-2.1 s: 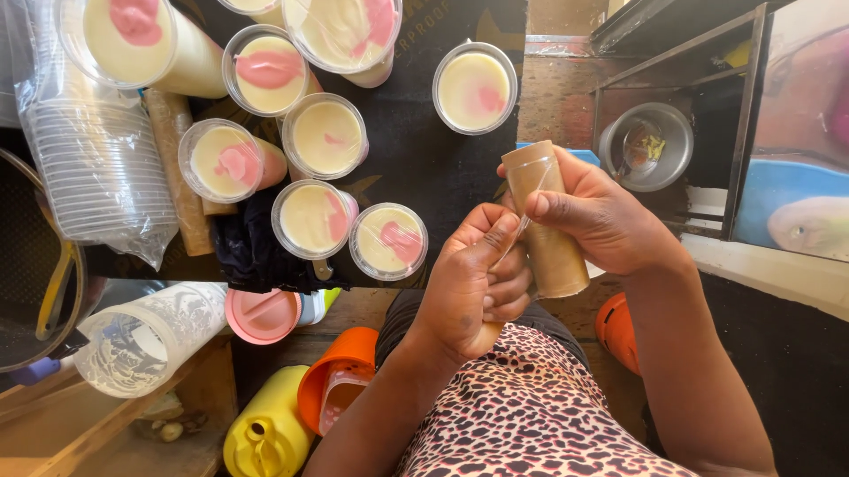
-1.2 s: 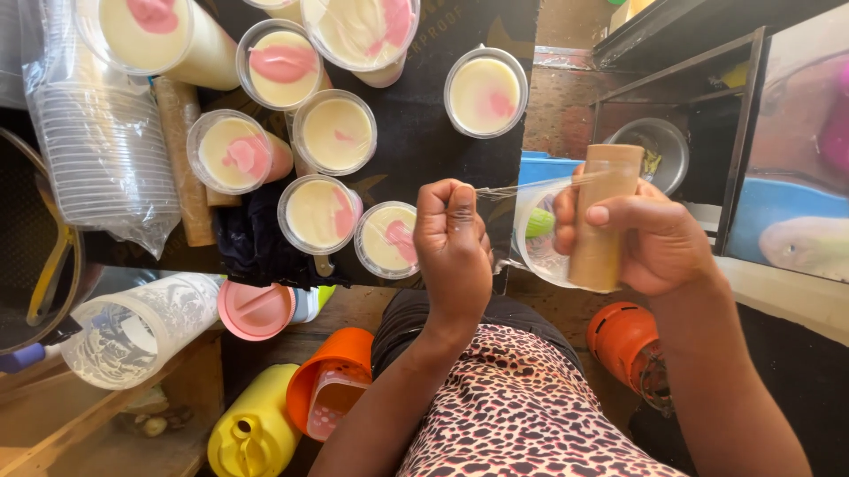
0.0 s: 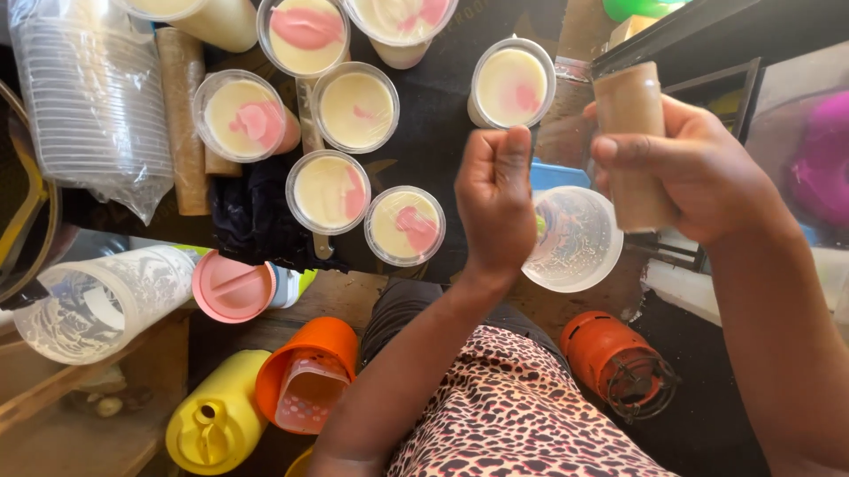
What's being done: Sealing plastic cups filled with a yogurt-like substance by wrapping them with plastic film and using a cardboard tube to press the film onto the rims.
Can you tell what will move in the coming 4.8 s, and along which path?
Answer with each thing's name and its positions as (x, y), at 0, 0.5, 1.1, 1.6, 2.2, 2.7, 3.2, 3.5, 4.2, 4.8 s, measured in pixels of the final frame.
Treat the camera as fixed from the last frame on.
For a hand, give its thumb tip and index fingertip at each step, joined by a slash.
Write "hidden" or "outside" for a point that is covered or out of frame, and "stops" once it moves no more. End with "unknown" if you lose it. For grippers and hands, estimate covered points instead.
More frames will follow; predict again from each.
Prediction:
plastic film roll on cardboard tube: (635, 148) (607, 117) (553, 19) (545, 44) (541, 53) (536, 55) (535, 50) (534, 50) (519, 26) (544, 74)
left hand: (517, 136)/(520, 166) (485, 139)/(497, 159) (448, 89)/(464, 103) (433, 111)/(465, 132) (511, 165)/(490, 169) (522, 167)/(524, 162) (532, 147)/(536, 147) (544, 157)/(534, 173) (573, 74)/(518, 32) (577, 62)/(514, 35)
right hand: (599, 150)/(591, 119) (570, 116)/(576, 97) (508, 9)/(536, 21) (499, 26)/(514, 52) (494, 30)/(508, 58) (487, 35)/(504, 56) (487, 34)/(492, 46) (485, 28)/(496, 45) (495, 30)/(508, 47) (564, 77)/(545, 95)

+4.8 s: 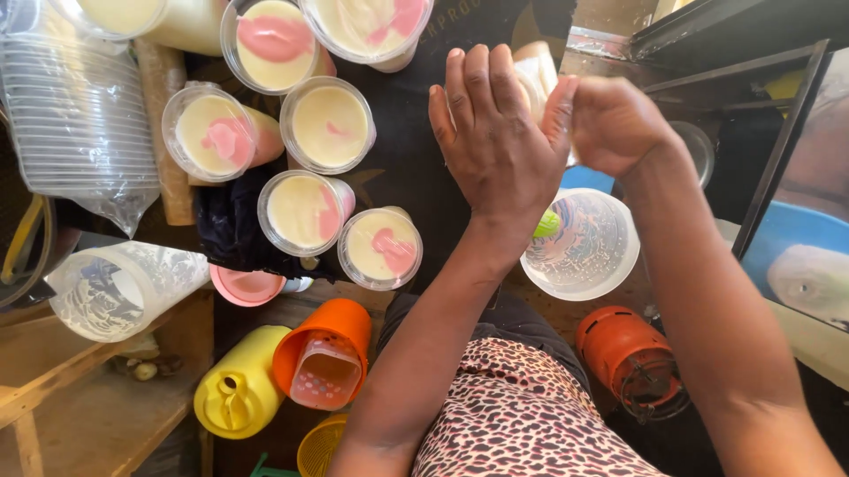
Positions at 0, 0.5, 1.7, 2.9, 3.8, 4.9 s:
plastic film roll on cardboard tube: (541, 82) (555, 199) (545, 84) (489, 353) (510, 269) (597, 246)
yogurt cup with faint pink spot: (514, 103) (519, 95) (492, 109) (176, 328) (181, 198) (158, 200)
left hand: (568, 79)/(497, 48) (506, 87)/(501, 55) (534, 127)/(439, 75) (235, 298)/(108, 339) (233, 194)/(153, 218) (201, 257)/(131, 263)
right hand: (564, 86)/(541, 106) (524, 195)/(533, 195) (531, 90)/(472, 64) (487, 398)/(437, 301) (495, 292)/(467, 226) (579, 253)/(555, 203)

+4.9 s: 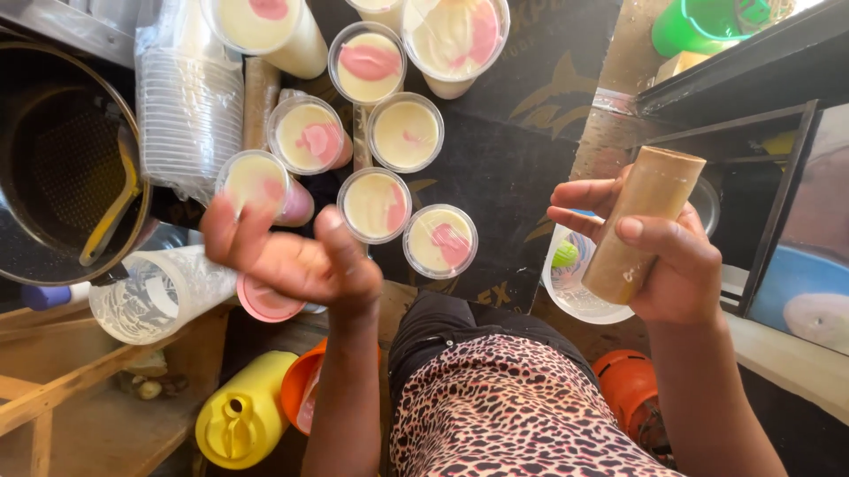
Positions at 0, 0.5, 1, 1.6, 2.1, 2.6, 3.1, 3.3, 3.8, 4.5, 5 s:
plastic film roll on cardboard tube: (642, 225) (667, 264) (699, 295) (671, 226) (658, 239) (620, 273) (624, 290) (641, 300) (642, 323) (616, 316) (590, 322)
yogurt cup with large pink streaks: hidden hidden (581, 18) (557, 132) stops
right hand: (628, 229)/(604, 193) (654, 258)/(632, 232) (689, 285)/(660, 260) (702, 202)/(664, 193) (636, 256)/(639, 198) (615, 257)/(597, 226) (621, 290)/(606, 261) (633, 307)/(623, 260) (625, 347)/(628, 272) (592, 334)/(616, 274) (571, 333)/(583, 274)

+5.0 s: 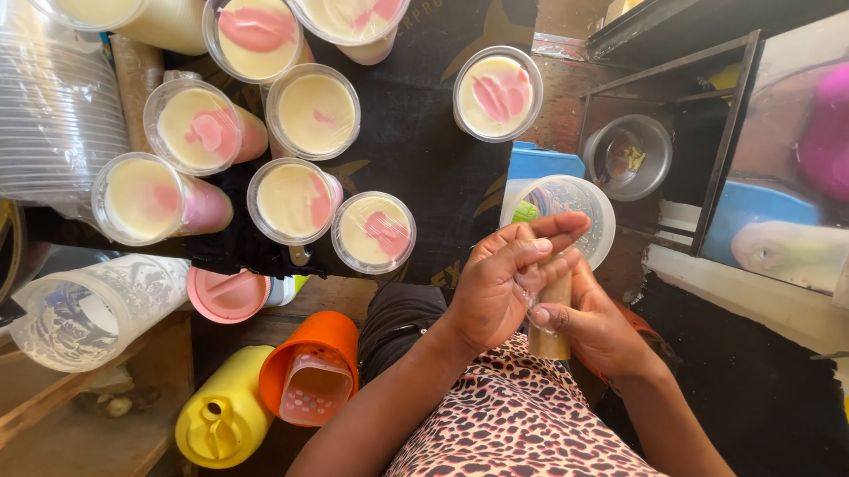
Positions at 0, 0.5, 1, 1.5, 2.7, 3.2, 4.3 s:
plastic film roll on cardboard tube: (550, 298) (574, 275) (551, 278) (559, 273) (551, 275) (546, 275) (565, 304)
left hand: (547, 245)/(538, 262) (549, 263)/(539, 300) (551, 253)/(521, 244) (541, 266)/(541, 274) (536, 287)/(530, 287) (531, 276)/(556, 252) (547, 272)/(526, 248)
right hand: (532, 309)/(541, 244) (547, 303)/(563, 239) (522, 310)/(540, 248) (527, 305)/(552, 245) (529, 309)/(548, 249) (532, 309)/(542, 248) (595, 290)/(546, 335)

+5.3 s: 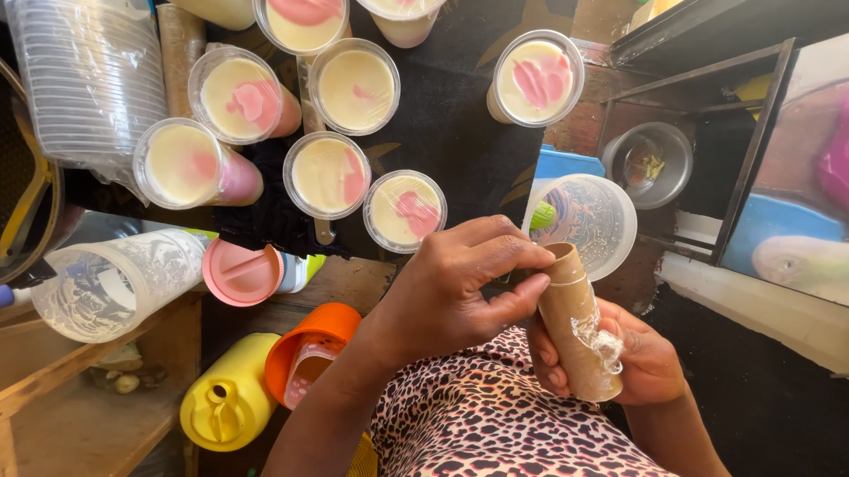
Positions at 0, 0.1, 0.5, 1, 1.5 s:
plastic film roll on cardboard tube: (578, 322) (578, 323) (586, 309) (585, 306) (588, 314)
left hand: (545, 278)/(552, 261) (541, 276)/(551, 264) (528, 260)/(530, 249) (541, 266)/(538, 272) (526, 251)/(528, 261)
right hand: (606, 325)/(547, 332) (602, 325)/(546, 334) (613, 311)/(535, 295) (609, 324)/(555, 290) (618, 332)/(557, 325)

